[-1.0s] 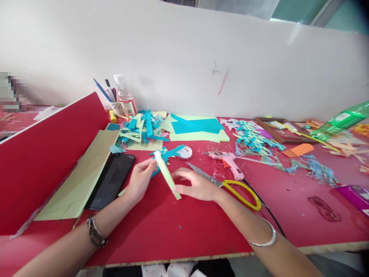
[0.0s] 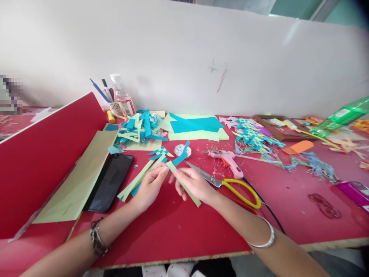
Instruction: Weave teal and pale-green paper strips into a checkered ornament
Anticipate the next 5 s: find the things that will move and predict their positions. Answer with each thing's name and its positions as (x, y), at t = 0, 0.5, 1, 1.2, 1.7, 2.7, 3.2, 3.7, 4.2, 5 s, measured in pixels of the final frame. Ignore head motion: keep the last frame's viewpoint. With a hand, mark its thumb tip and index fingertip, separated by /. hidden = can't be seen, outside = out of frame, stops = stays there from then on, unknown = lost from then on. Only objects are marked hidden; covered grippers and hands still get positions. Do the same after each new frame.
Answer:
teal and pale-green interlocked paper strips: (174, 169) (174, 171) (173, 174) (174, 174) (174, 173) (175, 187) (166, 190) (163, 187) (163, 186) (161, 183)
folded pale-green paper strip: (137, 179) (137, 179) (137, 179) (137, 179) (137, 179) (137, 179) (137, 179) (147, 170) (155, 163) (208, 150)
left hand: (168, 167)/(168, 183) (170, 169)/(169, 184) (171, 169)/(169, 187) (171, 169)/(168, 185) (172, 169)/(174, 184) (175, 183)/(169, 194) (167, 186)/(169, 194) (164, 182)/(168, 189) (164, 181)/(168, 187) (162, 178)/(156, 189)
right hand: (174, 169)/(171, 182) (172, 173)/(171, 188) (171, 177)/(170, 190) (172, 176)/(171, 188) (182, 163)/(178, 166) (192, 168)/(189, 160) (167, 167)/(165, 169) (162, 162)/(158, 159) (168, 153)/(168, 151) (218, 137)/(217, 138)

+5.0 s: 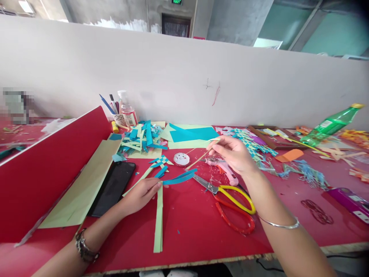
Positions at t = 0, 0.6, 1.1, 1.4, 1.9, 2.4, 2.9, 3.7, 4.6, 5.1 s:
teal and pale-green interlocked paper strips: (162, 189) (162, 188) (162, 189) (162, 189) (162, 189) (163, 190) (160, 190) (161, 193) (164, 201) (164, 198)
folded pale-green paper strip: (202, 156) (199, 155) (194, 155) (196, 156) (196, 158) (195, 165) (182, 170) (176, 177) (179, 178) (181, 179)
left hand: (163, 183)/(157, 195) (163, 184)/(157, 195) (163, 184)/(156, 196) (163, 185)/(157, 196) (163, 186)/(162, 194) (163, 187)/(163, 196) (160, 184)/(165, 198) (161, 188)/(170, 196) (165, 197)/(170, 209) (164, 195)/(169, 206)
right hand: (212, 146)/(212, 147) (210, 145)/(208, 147) (205, 146)/(204, 148) (208, 146)/(207, 146) (209, 147)/(207, 148) (198, 155)/(196, 156) (182, 177)/(183, 177) (178, 185)/(179, 185) (179, 182)/(188, 185) (183, 179)/(182, 186)

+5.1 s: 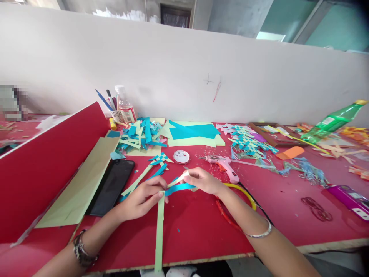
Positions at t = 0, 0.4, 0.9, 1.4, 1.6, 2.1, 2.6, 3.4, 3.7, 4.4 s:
teal and pale-green interlocked paper strips: (163, 197) (163, 198) (162, 193) (160, 178) (162, 168) (168, 156) (171, 153) stops
folded pale-green paper strip: (180, 178) (181, 180) (183, 179) (178, 172) (176, 169) (179, 163) (178, 163) (178, 162) (175, 164) (173, 165)
left hand: (164, 194)/(169, 205) (162, 195)/(165, 200) (160, 189)/(165, 192) (160, 175)/(163, 179) (162, 164)/(163, 171) (173, 149)/(166, 160) (175, 143)/(165, 155) stops
right hand: (182, 177)/(182, 185) (186, 174)/(180, 176) (187, 180)/(184, 175) (184, 162)/(186, 158) (183, 155)/(183, 155) (186, 137)/(176, 145) (183, 139)/(178, 149) (181, 139)/(174, 139) (180, 139)/(173, 140) (179, 142)/(173, 141)

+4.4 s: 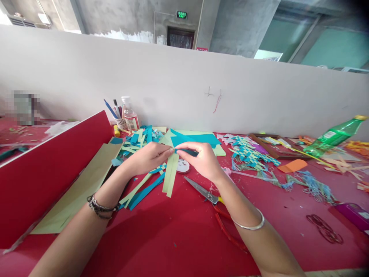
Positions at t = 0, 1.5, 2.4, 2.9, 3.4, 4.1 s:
teal and pale-green interlocked paper strips: (172, 161) (176, 164) (182, 163) (175, 181) (171, 186) (169, 192)
folded pale-green paper strip: (172, 174) (180, 181) (186, 180) (179, 200) (174, 202) (174, 211)
left hand: (174, 152)/(163, 162) (174, 169)/(168, 176) (129, 182)/(129, 163) (184, 187)/(176, 201) (175, 180)/(175, 185) (171, 181)/(174, 188)
right hand: (178, 152)/(173, 150) (181, 149)/(178, 154) (183, 151)/(182, 157) (174, 164)/(174, 169) (169, 171)/(169, 176) (177, 183)/(180, 187)

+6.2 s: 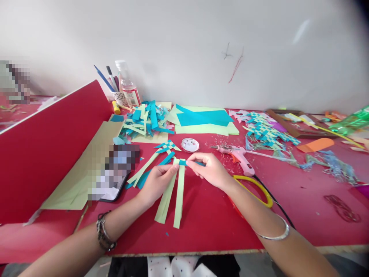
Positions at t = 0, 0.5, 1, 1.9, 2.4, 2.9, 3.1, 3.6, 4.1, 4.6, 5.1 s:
teal and pale-green interlocked paper strips: (176, 174) (176, 173) (176, 172) (176, 179) (176, 178) (176, 180) stops
folded pale-green paper strip: (180, 194) (176, 193) (175, 193) (177, 200) (174, 199) (177, 201) (176, 201) (176, 200) (176, 202) stops
left hand: (181, 165)/(182, 179) (183, 166)/(184, 175) (184, 168)/(182, 178) (177, 164)/(178, 174) (183, 170)/(180, 179) (179, 165)/(178, 174) (179, 166)/(178, 177) (177, 166)/(177, 173) unknown
right hand: (187, 161)/(188, 168) (186, 161)/(188, 168) (188, 160)/(189, 168) (186, 167)/(188, 173) (186, 165)/(188, 172) (186, 167)/(187, 173) (184, 167)/(184, 171) (184, 167)/(183, 172) (185, 169)/(185, 172) (185, 171)/(184, 172) (188, 169)/(187, 169)

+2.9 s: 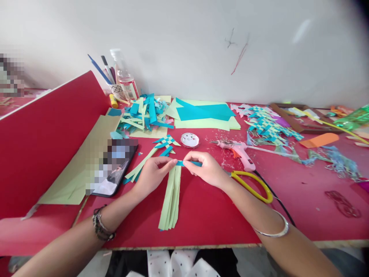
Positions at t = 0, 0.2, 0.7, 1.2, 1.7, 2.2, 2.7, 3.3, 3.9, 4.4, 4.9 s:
teal and pale-green interlocked paper strips: (174, 175) (174, 176) (173, 176) (174, 177) (174, 179) (173, 178) (173, 178) (172, 166) (174, 169) (175, 169) (179, 172)
folded pale-green paper strip: (175, 196) (174, 197) (174, 196) (174, 197) (175, 201) (175, 200) (174, 202) (179, 190) (181, 193) (184, 192) (187, 195)
right hand: (185, 162)/(186, 168) (182, 163)/(183, 167) (183, 163)/(182, 167) (184, 164)/(184, 167) (184, 167)/(183, 168) (187, 164)/(186, 165) (188, 165)/(195, 171) (231, 127)/(218, 136) (191, 146)/(188, 157) (193, 147)/(190, 160) (185, 155)/(185, 161)

